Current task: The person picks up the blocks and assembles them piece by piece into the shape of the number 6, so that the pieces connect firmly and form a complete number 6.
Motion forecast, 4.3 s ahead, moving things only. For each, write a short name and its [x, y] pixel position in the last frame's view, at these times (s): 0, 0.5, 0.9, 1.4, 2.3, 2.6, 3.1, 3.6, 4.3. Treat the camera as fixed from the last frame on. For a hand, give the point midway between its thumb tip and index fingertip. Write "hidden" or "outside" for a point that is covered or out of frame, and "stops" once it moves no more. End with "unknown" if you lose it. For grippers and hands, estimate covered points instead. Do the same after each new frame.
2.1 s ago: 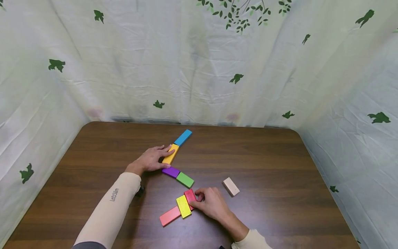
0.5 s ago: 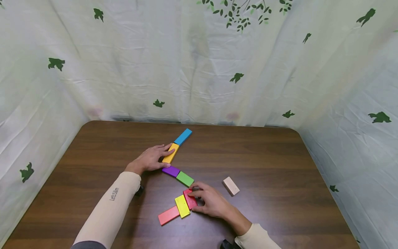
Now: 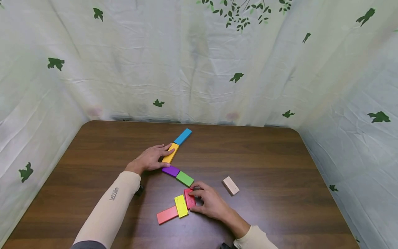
bright yellow block: [181, 206] [181, 206] [181, 206] [181, 206] [176, 209] [172, 212] [171, 214] [173, 210] [174, 208]
coral orange block: [167, 215] [167, 214] [167, 214] [167, 214] [161, 215] [156, 212] [156, 210] [152, 207] [153, 207]
right hand: [183, 202] [183, 201] [182, 200] [181, 204] [170, 212] [164, 215] [166, 211] [168, 210] [171, 209]

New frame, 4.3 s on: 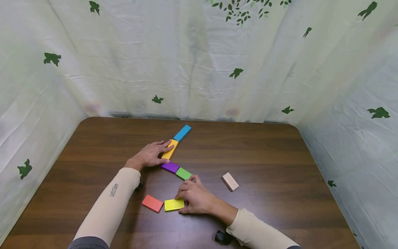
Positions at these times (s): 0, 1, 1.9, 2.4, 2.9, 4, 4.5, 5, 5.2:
coral orange block: [152, 203] [152, 203] [152, 203] [154, 199] [158, 193] stops
right hand: [171, 206] [169, 205] [145, 203] [147, 199] [150, 193] [152, 190] [176, 171] [208, 170] [214, 173]

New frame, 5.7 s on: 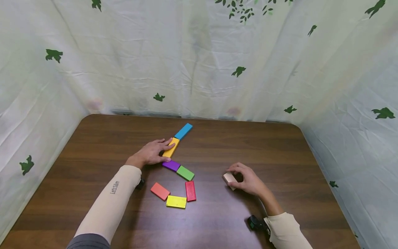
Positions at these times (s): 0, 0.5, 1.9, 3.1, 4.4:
beige wooden block: [231, 181] [232, 181] [231, 181] [182, 173] [159, 176]
right hand: [221, 177] [222, 180] [225, 183] [177, 175] [158, 181]

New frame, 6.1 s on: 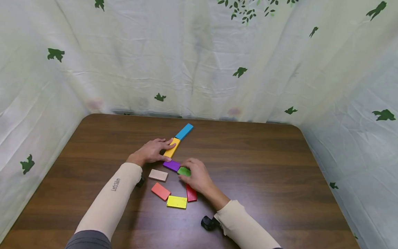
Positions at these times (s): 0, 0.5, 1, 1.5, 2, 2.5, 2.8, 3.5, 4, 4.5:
left hand: [168, 152] [168, 152] [168, 152] [168, 152] [163, 155] [155, 171] [155, 177] [154, 177] [152, 178] [151, 178]

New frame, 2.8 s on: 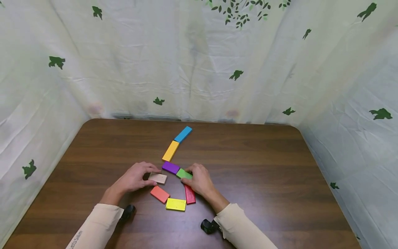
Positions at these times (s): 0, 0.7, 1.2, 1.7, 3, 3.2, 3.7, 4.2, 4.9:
beige wooden block: [157, 178] [157, 178] [155, 179] [154, 179] [153, 176] [153, 174] [153, 171] [154, 168] [156, 167]
left hand: [153, 179] [153, 179] [151, 180] [150, 180] [148, 176] [148, 176] [147, 173] [149, 170] [151, 169]

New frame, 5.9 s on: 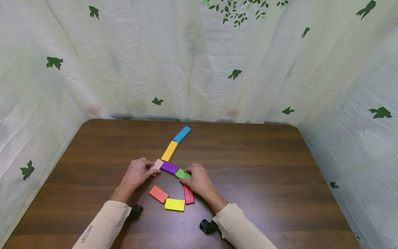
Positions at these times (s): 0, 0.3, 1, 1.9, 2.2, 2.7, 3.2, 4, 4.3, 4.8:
left hand: [152, 169] [152, 168] [153, 168] [151, 167] [150, 165] [156, 160] stops

